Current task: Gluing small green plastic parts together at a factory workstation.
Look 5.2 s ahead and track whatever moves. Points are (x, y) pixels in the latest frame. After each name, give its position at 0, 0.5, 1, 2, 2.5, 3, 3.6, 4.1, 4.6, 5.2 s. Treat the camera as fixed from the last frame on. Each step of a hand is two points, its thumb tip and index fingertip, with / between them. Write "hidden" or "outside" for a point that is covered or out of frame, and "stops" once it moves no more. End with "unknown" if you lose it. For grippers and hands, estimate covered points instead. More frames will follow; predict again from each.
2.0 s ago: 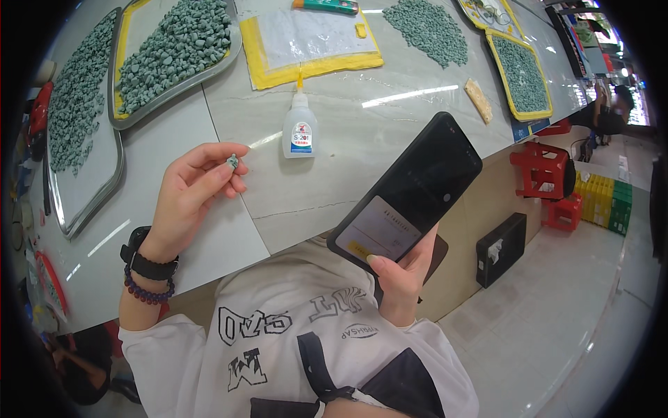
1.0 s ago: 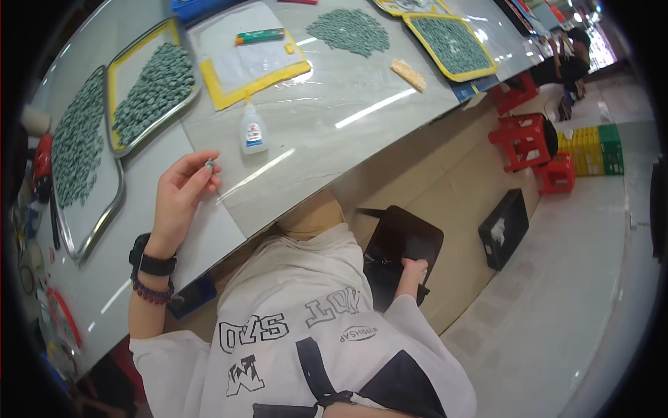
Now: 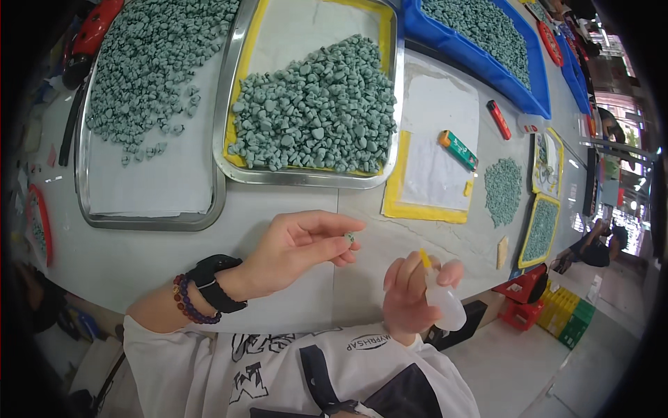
glue bottle with yellow nozzle: (443, 300) (418, 304) (414, 306) (419, 304) (421, 240) stops
green pebble-like part: (350, 238) (349, 254) (346, 259) (336, 251) (329, 250) (333, 251) (345, 257) (349, 268) (345, 261) (348, 269)
tiny green chip: hidden hidden hidden hidden hidden (486, 198) (391, 296) (354, 269) (349, 262) (351, 271)
left hand: (341, 245)/(359, 226) (336, 266)/(352, 241) (333, 271)/(350, 247) (330, 266)/(345, 243) (325, 255)/(334, 236) (325, 259)/(339, 240) (336, 266)/(347, 244) (343, 280)/(350, 260) (338, 271)/(351, 254) (336, 276)/(347, 266)
right hand: (440, 329)/(427, 276) (431, 313)/(382, 273) (417, 309)/(367, 278) (396, 293)/(393, 261) (492, 215)/(498, 213) (491, 205)/(494, 201) (402, 284)/(410, 286) (365, 275)/(369, 269) (358, 271)/(362, 266) (358, 276)/(367, 270)

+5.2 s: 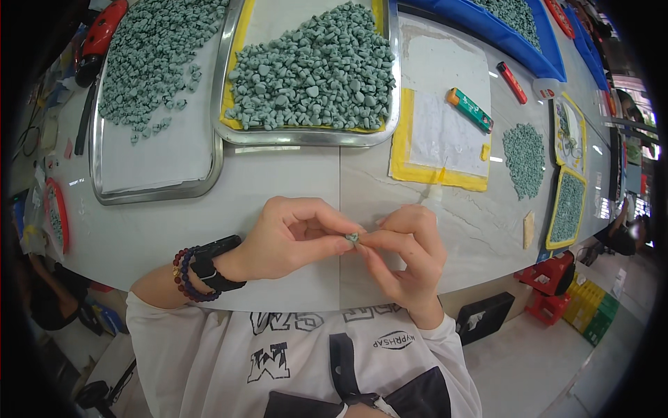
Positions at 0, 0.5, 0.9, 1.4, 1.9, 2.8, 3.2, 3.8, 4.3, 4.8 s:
glue bottle with yellow nozzle: (432, 200) (432, 200) (432, 200) (432, 200) (432, 200) (479, 321) (418, 306) (404, 314) (358, 304) (411, 312)
green pebble-like part: hidden hidden hidden hidden hidden (348, 250) (348, 230) (331, 252) (336, 255) (352, 241)
left hand: (339, 247)/(350, 235) (340, 246)/(349, 237) (339, 244)/(347, 231) (336, 246)/(345, 235) (179, 163)/(184, 141) (330, 251)/(359, 230) (340, 238)/(358, 219) (336, 232)/(351, 230) (342, 232)/(360, 227) (337, 240)/(359, 228)
right hand: (364, 247)/(370, 238) (362, 248)/(370, 239) (366, 243)/(364, 233) (365, 244)/(363, 234) (423, 256)/(446, 233) (466, 342)/(482, 291) (406, 337)/(391, 268) (378, 336)/(378, 274) (329, 265)/(350, 261) (360, 309)/(388, 277)

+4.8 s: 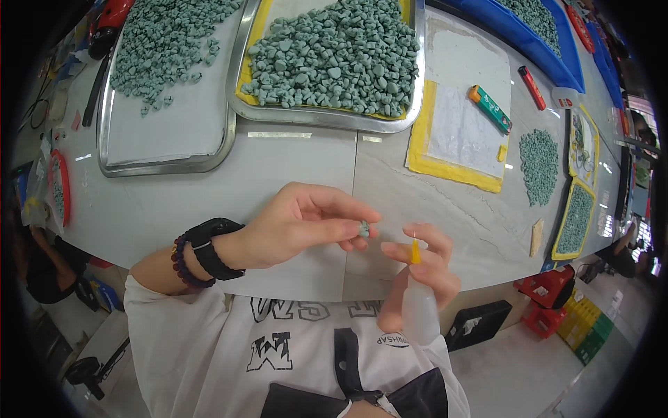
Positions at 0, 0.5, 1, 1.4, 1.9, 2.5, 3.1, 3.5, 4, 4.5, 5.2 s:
glue bottle with yellow nozzle: (420, 308) (425, 291) (425, 288) (428, 291) (424, 290) (431, 294) (437, 223) stops
green pebble-like part: (363, 229) (363, 231) (364, 231) (364, 230) (363, 231) (365, 231) (354, 228) (336, 218) (318, 199) (320, 198) hidden
right hand: (366, 301)/(398, 269) (417, 308)/(385, 255) (416, 309)/(383, 254) (421, 305)/(387, 255) (414, 308)/(384, 255) (416, 305)/(394, 255) (516, 212)/(521, 204) (529, 210)/(533, 209) (524, 206)/(526, 208) (525, 196)/(529, 195) (393, 284)/(406, 277)

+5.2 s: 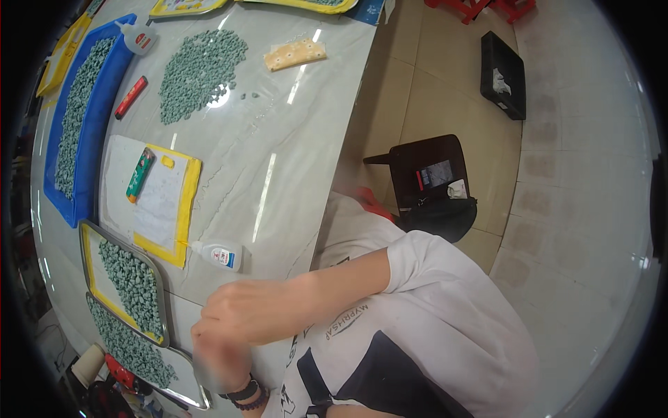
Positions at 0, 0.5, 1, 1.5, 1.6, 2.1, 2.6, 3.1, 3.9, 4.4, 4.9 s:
left hand: (209, 331)/(207, 322) (217, 335)/(215, 320) (217, 335)/(213, 327) (219, 344)/(212, 336) (220, 344)/(213, 337) (231, 334)/(222, 328) (231, 332)/(222, 326) (232, 332)/(226, 323) (240, 336)/(226, 323) stops
right hand: (229, 334)/(220, 329) (226, 335)/(216, 331) (228, 344)/(226, 339) (225, 342)/(223, 334) (225, 342)/(222, 333) (237, 326)/(222, 325) (238, 320)/(221, 323) (241, 326)/(225, 326) stops

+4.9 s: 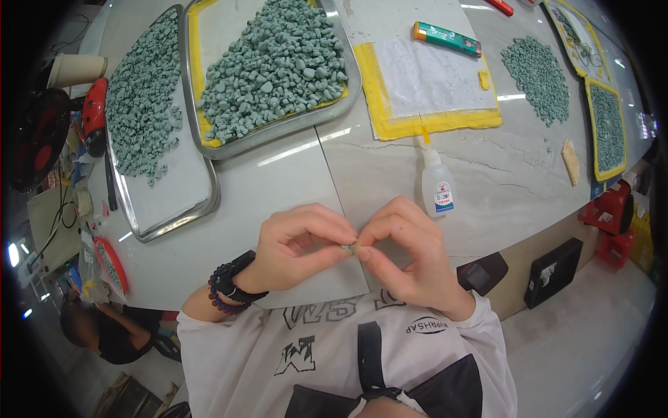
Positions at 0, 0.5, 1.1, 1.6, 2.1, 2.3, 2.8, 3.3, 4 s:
green pebble-like part: (345, 248) (326, 229) (326, 228) (320, 229) (298, 200) (287, 182) (284, 167) (288, 163) (289, 166)
left hand: (342, 255)/(345, 238) (313, 232)/(319, 219) (309, 230)/(318, 212) (306, 230)/(316, 215) (292, 200)/(300, 191) (284, 184)/(292, 173) (277, 169)/(283, 154) (280, 167)/(285, 152) (283, 167)/(285, 152)
right hand: (362, 252)/(364, 241) (349, 242)/(358, 232) (350, 241)/(361, 232) (345, 245)/(354, 236) (518, 296)/(519, 292) (480, 304)/(486, 300) (463, 291)/(476, 288) (463, 289)/(477, 287) unknown

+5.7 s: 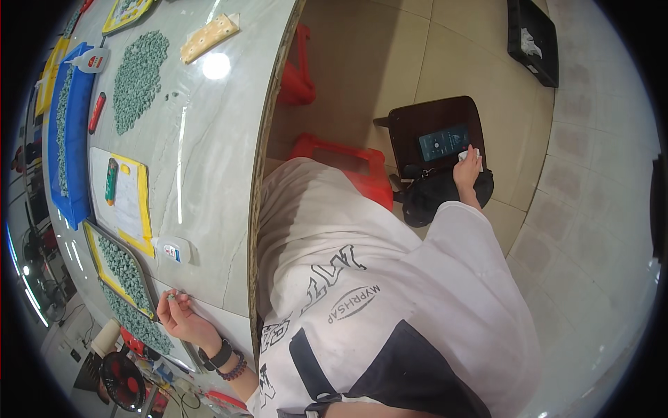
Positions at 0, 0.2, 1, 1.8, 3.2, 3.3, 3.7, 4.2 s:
right hand: (463, 160)/(470, 144) (464, 161)/(472, 145) (429, 168)/(444, 145) (448, 141)/(460, 162) (438, 151)/(452, 155) (436, 148)/(452, 155) (432, 145)/(454, 157) (444, 131)/(457, 160)

